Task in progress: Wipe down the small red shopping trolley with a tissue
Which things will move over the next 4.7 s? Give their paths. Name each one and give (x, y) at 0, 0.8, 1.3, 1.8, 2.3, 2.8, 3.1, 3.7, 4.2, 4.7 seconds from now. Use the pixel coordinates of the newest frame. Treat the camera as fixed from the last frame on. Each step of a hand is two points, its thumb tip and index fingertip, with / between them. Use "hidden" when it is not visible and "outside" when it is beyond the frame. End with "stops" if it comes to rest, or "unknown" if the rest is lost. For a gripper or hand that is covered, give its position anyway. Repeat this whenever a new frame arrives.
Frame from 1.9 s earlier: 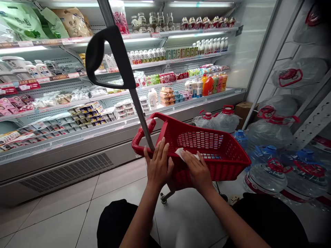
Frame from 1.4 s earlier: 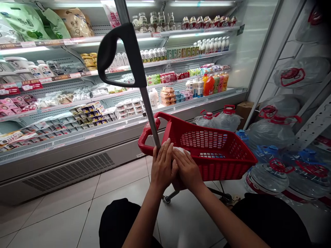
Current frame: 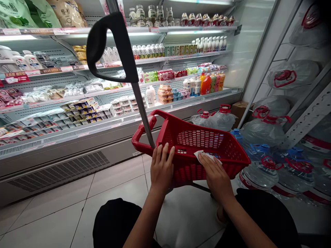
small red shopping trolley: (191, 150) (186, 148) (183, 147) (180, 145) (178, 144) (176, 144) (176, 145) (173, 144) (172, 144) (171, 143)
white tissue: (203, 156) (188, 152) (190, 151) (197, 151) (202, 151) (206, 151) (191, 150) (188, 149) (191, 151) (208, 151)
left hand: (169, 162)/(175, 147) (175, 160)/(178, 146) (176, 160)/(177, 144) (176, 158)/(178, 143) (176, 161)/(182, 145) (177, 162)/(183, 145) (177, 161)/(183, 147) (176, 161)/(181, 145) (178, 161)/(182, 147) (186, 161)/(189, 147)
right hand: (209, 169)/(198, 154) (187, 162)/(179, 150) (193, 163)/(184, 149) (199, 162)/(190, 149) (204, 163)/(195, 150) (210, 163)/(201, 150) (195, 161)/(186, 149) (191, 159)/(183, 148) (192, 161)/(184, 150) (211, 162)/(203, 149)

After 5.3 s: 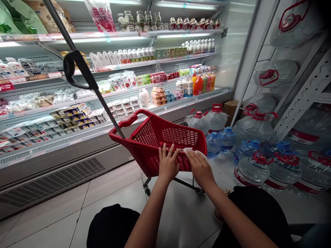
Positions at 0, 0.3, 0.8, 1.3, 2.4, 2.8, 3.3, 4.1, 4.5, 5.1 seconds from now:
small red shopping trolley: (162, 145) (159, 144) (156, 145) (161, 145) (176, 142) (178, 143) (177, 145) (172, 148) (170, 149) (168, 147)
white tissue: (191, 152) (192, 156) (182, 161) (182, 170) (191, 166) (190, 172) (187, 178) (201, 172) (188, 177) (192, 173)
left hand: (176, 163)/(179, 150) (173, 161)/(174, 151) (172, 157)/(171, 147) (172, 166)/(172, 154) (179, 169)/(178, 157) (179, 170)/(177, 157) (175, 176)/(175, 163) (175, 185)/(175, 168) (172, 185)/(169, 166) (172, 185)/(175, 166)
right hand: (194, 162)/(186, 150) (199, 165)/(189, 154) (189, 169)/(178, 158) (192, 181)/(179, 172) (200, 178)/(187, 168) (196, 185)/(184, 173) (194, 192)/(181, 180) (209, 187)/(195, 174) (196, 192)/(182, 181) (200, 181)/(186, 173)

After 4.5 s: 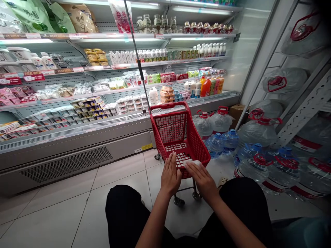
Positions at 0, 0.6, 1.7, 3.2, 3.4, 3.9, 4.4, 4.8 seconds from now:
white tissue: (191, 164) (195, 161) (196, 161) (187, 162) (187, 160) (175, 164) (180, 161) (185, 150)
left hand: (177, 169)/(176, 153) (176, 170)/(180, 154) (180, 176)/(179, 157) (175, 172)/(175, 157) (181, 176)/(183, 161) (172, 172)/(168, 156) (179, 175)/(173, 154) (177, 171)/(172, 154)
right hand: (197, 176)/(186, 166) (201, 169)/(190, 161) (201, 170)/(192, 160) (195, 175)/(184, 167) (197, 170)/(186, 162) (182, 176)/(171, 171) (183, 174)/(172, 169) (183, 158)/(175, 157)

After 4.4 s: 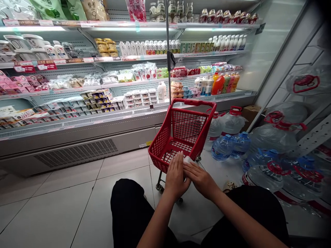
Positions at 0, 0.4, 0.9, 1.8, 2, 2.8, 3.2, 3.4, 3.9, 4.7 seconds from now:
small red shopping trolley: (180, 137) (180, 137) (185, 139) (191, 142) (193, 143) (198, 143) (197, 144) stops
white tissue: (188, 161) (194, 150) (174, 162) (182, 153) (177, 157) (178, 156) (188, 154) (188, 153) (188, 154) (192, 153)
left hand: (186, 176)/(182, 154) (184, 171)/(180, 153) (171, 170)/(163, 153) (164, 170)/(170, 154) (165, 172)/(170, 156) (170, 171)/(168, 154) (181, 169)/(178, 152) (178, 169)/(181, 153) (174, 169)/(177, 152) (175, 169)/(177, 153)
right hand: (191, 175)/(179, 169) (191, 159)/(183, 157) (184, 172)/(170, 166) (188, 164)/(177, 153) (185, 168)/(172, 159) (184, 170)/(173, 160) (194, 165)/(184, 154) (196, 164)/(184, 156) (198, 164)/(184, 155) (198, 162)/(188, 152)

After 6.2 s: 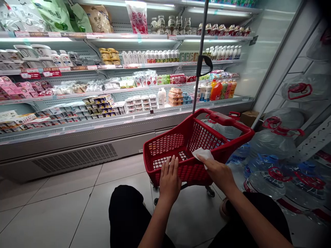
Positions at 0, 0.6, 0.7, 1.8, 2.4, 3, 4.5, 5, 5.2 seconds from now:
white tissue: (202, 155) (208, 153) (219, 147) (235, 141) (218, 144) (213, 149) (210, 150) (199, 158) (219, 147)
left hand: (176, 175)/(179, 158) (180, 174)/(182, 158) (179, 174)/(182, 158) (205, 169)/(207, 152) (202, 169)/(205, 150) (200, 171)/(204, 150) (199, 170)/(203, 152) (189, 174)/(194, 158) (189, 173)/(195, 157)
right hand: (212, 166)/(199, 155) (216, 164)/(204, 153) (225, 157)/(217, 146) (240, 153)/(231, 139) (226, 157)/(215, 144) (221, 158)/(209, 146) (218, 158)/(206, 146) (208, 166)/(196, 153) (225, 156)/(217, 142)

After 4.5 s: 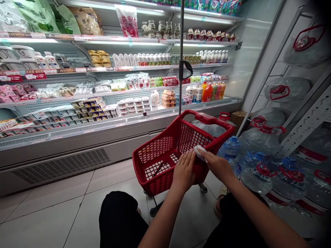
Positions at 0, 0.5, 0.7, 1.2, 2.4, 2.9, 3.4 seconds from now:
white tissue: (200, 152) (191, 160) (209, 148) (206, 147) (214, 138) (201, 147) (204, 143)
left hand: (191, 172)/(194, 153) (181, 177)/(186, 160) stops
right hand: (209, 159)/(196, 147) (199, 167)/(187, 155) (215, 156)/(207, 143) (211, 156)/(203, 144) (217, 145)/(216, 140) (208, 155)/(198, 146) (212, 154)/(201, 143)

